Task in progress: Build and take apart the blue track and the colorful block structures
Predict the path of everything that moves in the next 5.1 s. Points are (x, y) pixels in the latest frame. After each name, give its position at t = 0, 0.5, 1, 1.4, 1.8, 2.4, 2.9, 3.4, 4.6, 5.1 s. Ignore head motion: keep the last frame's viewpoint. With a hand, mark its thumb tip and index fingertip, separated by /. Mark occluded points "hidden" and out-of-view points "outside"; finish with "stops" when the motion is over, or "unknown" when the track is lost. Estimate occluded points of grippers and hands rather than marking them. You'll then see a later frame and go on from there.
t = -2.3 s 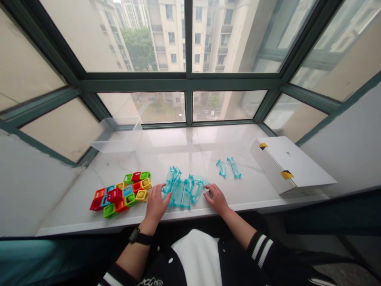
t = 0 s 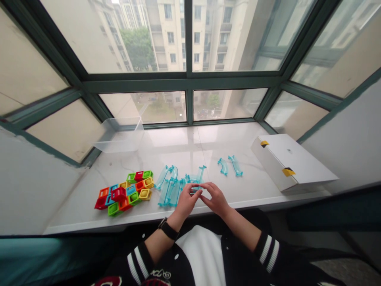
straight blue track piece: (199, 177) (209, 171) (206, 166) stops
left hand: (201, 190)/(199, 186) (214, 183)/(209, 174) (214, 174)/(206, 169) (213, 174)/(205, 169) (213, 179)/(204, 169) (212, 179)/(203, 169) (212, 178)/(205, 169) (190, 178)/(191, 168) (156, 198)/(156, 188) (159, 198)/(160, 189)
right hand: (202, 195)/(199, 185) (213, 180)/(210, 177) (212, 176)/(209, 172) (213, 180)/(210, 174) (214, 180)/(211, 172) (215, 179)/(211, 172) (214, 179)/(211, 172) (216, 181)/(213, 173) (232, 178)/(237, 172) (232, 178)/(238, 172)

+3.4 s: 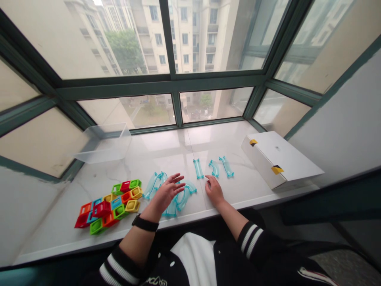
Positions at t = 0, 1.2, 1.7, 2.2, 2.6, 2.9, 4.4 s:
left hand: (178, 186)/(180, 175) (141, 212)/(143, 200) (146, 211)/(148, 201) (146, 212)/(148, 201) (146, 212)/(147, 202) (147, 211)/(148, 202) (156, 210)/(154, 202)
right hand: (208, 185)/(204, 177) (224, 180)/(228, 173) (225, 180)/(229, 173) (225, 180)/(231, 173) (227, 180)/(231, 172) (216, 183)/(216, 174) (203, 193)/(198, 186)

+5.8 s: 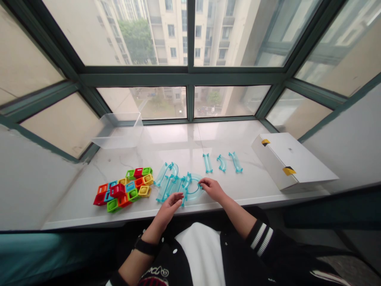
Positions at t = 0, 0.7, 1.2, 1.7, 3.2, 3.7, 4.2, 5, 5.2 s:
curved blue track piece: (194, 192) (193, 201) (178, 184) (204, 170) (222, 162) stops
left hand: (182, 200)/(182, 195) (185, 201)/(186, 198) (179, 192)/(177, 190) (203, 184)/(202, 177) (226, 178)/(219, 165) unknown
right hand: (202, 185)/(199, 185) (195, 190)/(194, 190) (194, 192)/(191, 185) (208, 184)/(206, 181) (225, 170)/(222, 167) (225, 170)/(222, 167) (226, 171)/(223, 166) (225, 172)/(227, 164) (225, 172)/(227, 164)

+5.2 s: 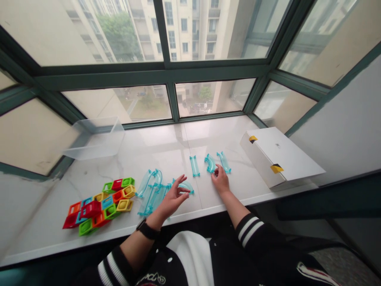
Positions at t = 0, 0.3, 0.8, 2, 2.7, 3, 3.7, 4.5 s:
wavy blue track piece: (144, 183) (144, 183) (144, 183) (144, 183) (144, 182) (147, 178) (145, 182) (151, 213)
left hand: (188, 193)/(184, 175) (150, 202)/(142, 187) (152, 207)/(153, 200) (145, 206)/(144, 199) (143, 185)/(138, 177) (151, 181)/(146, 177) (151, 184)/(147, 180) (149, 197)/(160, 200)
right hand: (214, 174)/(215, 166) (214, 174)/(215, 166) (215, 176)/(218, 169) (209, 189)/(208, 184) stops

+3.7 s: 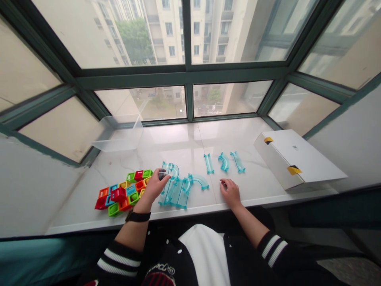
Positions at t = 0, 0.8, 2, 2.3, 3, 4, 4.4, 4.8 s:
wavy blue track piece: (164, 174) (174, 200) (195, 194) (214, 168) (239, 157) (237, 160) stops
left hand: (170, 176)/(166, 172) (173, 184)/(182, 189) (187, 189)/(187, 186) (180, 189)/(180, 182) (166, 194)/(166, 188) stops
right hand: (223, 185)/(220, 182) (222, 186)/(220, 182) (207, 200)/(204, 203) (225, 182)/(221, 175) (238, 162)/(243, 158) (238, 169)/(241, 162) stops

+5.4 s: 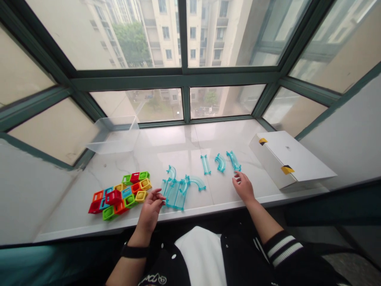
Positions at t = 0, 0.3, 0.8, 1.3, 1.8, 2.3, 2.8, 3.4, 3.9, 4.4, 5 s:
straight blue track piece: (163, 189) (163, 189) (163, 189) (163, 189) (160, 193) (156, 194) (155, 192) (154, 189) (157, 187) (159, 188) (156, 189)
curved blue track piece: (173, 172) (173, 172) (173, 172) (173, 172) (173, 172) (167, 176) (167, 175) (160, 176) (171, 176) (176, 178) (176, 179)
left hand: (163, 198)/(160, 191) (160, 196)/(158, 191) (159, 199)/(156, 198) (162, 199)/(157, 193) (161, 203)/(157, 194) (155, 203)/(152, 195) (151, 197)/(150, 198) (143, 193)/(148, 195) (146, 192)/(154, 192) (150, 193)/(159, 193) (145, 197)/(154, 195)
right hand: (234, 178)/(234, 172) (224, 186)/(221, 181) (220, 187)/(216, 184) (220, 187)/(217, 184) (220, 187)/(217, 185) (220, 187)/(217, 185) (220, 187)/(216, 185) (219, 187)/(216, 185) (220, 187)/(216, 185) (219, 187)/(215, 184) (178, 181)/(178, 179)

